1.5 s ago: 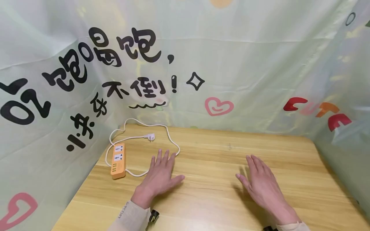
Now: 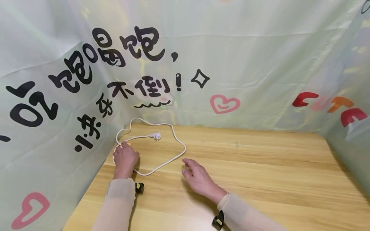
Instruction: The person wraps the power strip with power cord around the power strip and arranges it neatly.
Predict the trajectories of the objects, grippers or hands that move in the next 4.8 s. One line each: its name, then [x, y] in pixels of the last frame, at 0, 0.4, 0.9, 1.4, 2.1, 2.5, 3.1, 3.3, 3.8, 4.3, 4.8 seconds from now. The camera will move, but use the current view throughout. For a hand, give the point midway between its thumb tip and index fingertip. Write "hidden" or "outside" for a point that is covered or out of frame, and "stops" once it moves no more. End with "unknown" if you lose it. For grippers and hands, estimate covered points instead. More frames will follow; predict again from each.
orange power strip with white cord: [123, 157] [127, 156] [137, 154] [156, 152] [180, 157] [190, 159] [201, 162] [205, 162] [206, 158] [201, 155] [199, 149]
left hand: [131, 150] [129, 152] [140, 149] [161, 149] [186, 154] [196, 156] [210, 157] [215, 159] [214, 161] [207, 156] [205, 148]
right hand: [185, 166] [186, 166] [184, 165] [185, 159] [195, 147] [202, 143] [222, 138] [233, 138] [245, 141] [246, 149] [245, 147]

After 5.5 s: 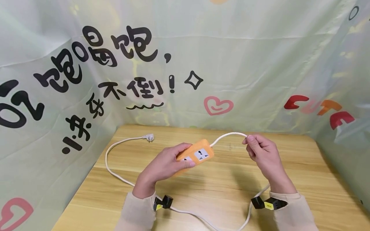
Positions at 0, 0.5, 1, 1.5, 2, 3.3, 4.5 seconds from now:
orange power strip with white cord: [194, 158] [211, 193] [198, 170] [196, 157] [199, 161] [199, 187] [194, 150]
left hand: [199, 156] [215, 195] [206, 174] [202, 158] [203, 161] [200, 191] [198, 152]
right hand: [249, 141] [225, 167] [207, 167] [213, 161] [219, 173] [214, 174] [216, 161]

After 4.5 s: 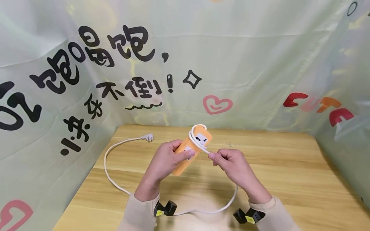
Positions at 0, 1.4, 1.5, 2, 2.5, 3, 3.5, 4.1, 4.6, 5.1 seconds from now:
orange power strip with white cord: [193, 150] [190, 156] [191, 161] [197, 177] [198, 184] [196, 182] [194, 164] [192, 151] [192, 149] [189, 147]
left hand: [196, 152] [193, 160] [194, 166] [198, 182] [199, 189] [197, 187] [199, 170] [194, 155] [193, 153] [191, 150]
right hand: [215, 160] [222, 157] [223, 158] [221, 162] [218, 163] [214, 163] [210, 156] [209, 162] [209, 164] [212, 158]

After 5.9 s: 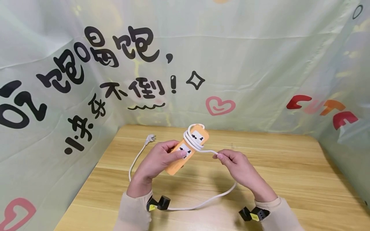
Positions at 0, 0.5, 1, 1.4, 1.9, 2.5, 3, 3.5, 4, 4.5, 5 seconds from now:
orange power strip with white cord: [188, 150] [193, 156] [197, 163] [200, 179] [201, 188] [198, 182] [196, 176] [193, 163] [193, 156] [192, 152] [192, 150]
left hand: [190, 153] [195, 159] [197, 167] [201, 184] [200, 192] [196, 186] [197, 180] [195, 167] [195, 160] [193, 155] [194, 152]
right hand: [219, 157] [222, 159] [223, 161] [223, 163] [219, 167] [214, 168] [211, 168] [208, 166] [212, 169] [209, 166] [214, 166]

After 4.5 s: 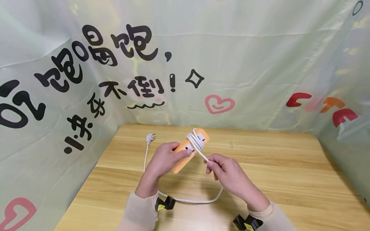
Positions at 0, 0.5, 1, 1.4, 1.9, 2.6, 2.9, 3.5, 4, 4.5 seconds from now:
orange power strip with white cord: [191, 150] [192, 149] [191, 146] [188, 144] [191, 149] [197, 162] [202, 181] [202, 187] [200, 182] [197, 165]
left hand: [192, 154] [194, 151] [193, 149] [191, 145] [193, 150] [199, 166] [203, 185] [202, 191] [199, 186] [199, 169]
right hand: [209, 165] [213, 164] [216, 161] [217, 160] [219, 158] [220, 159] [221, 168] [217, 171] [212, 172] [210, 161]

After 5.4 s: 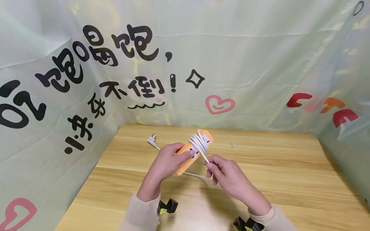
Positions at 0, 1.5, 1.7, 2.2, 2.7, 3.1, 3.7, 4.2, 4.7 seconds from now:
orange power strip with white cord: [195, 151] [190, 142] [191, 142] [191, 146] [196, 157] [203, 177] [203, 195] [201, 186] [197, 173]
left hand: [196, 153] [191, 142] [192, 143] [192, 145] [198, 160] [202, 181] [202, 198] [198, 190] [196, 176]
right hand: [209, 167] [214, 162] [217, 162] [219, 159] [220, 160] [221, 168] [217, 173] [215, 173] [210, 171]

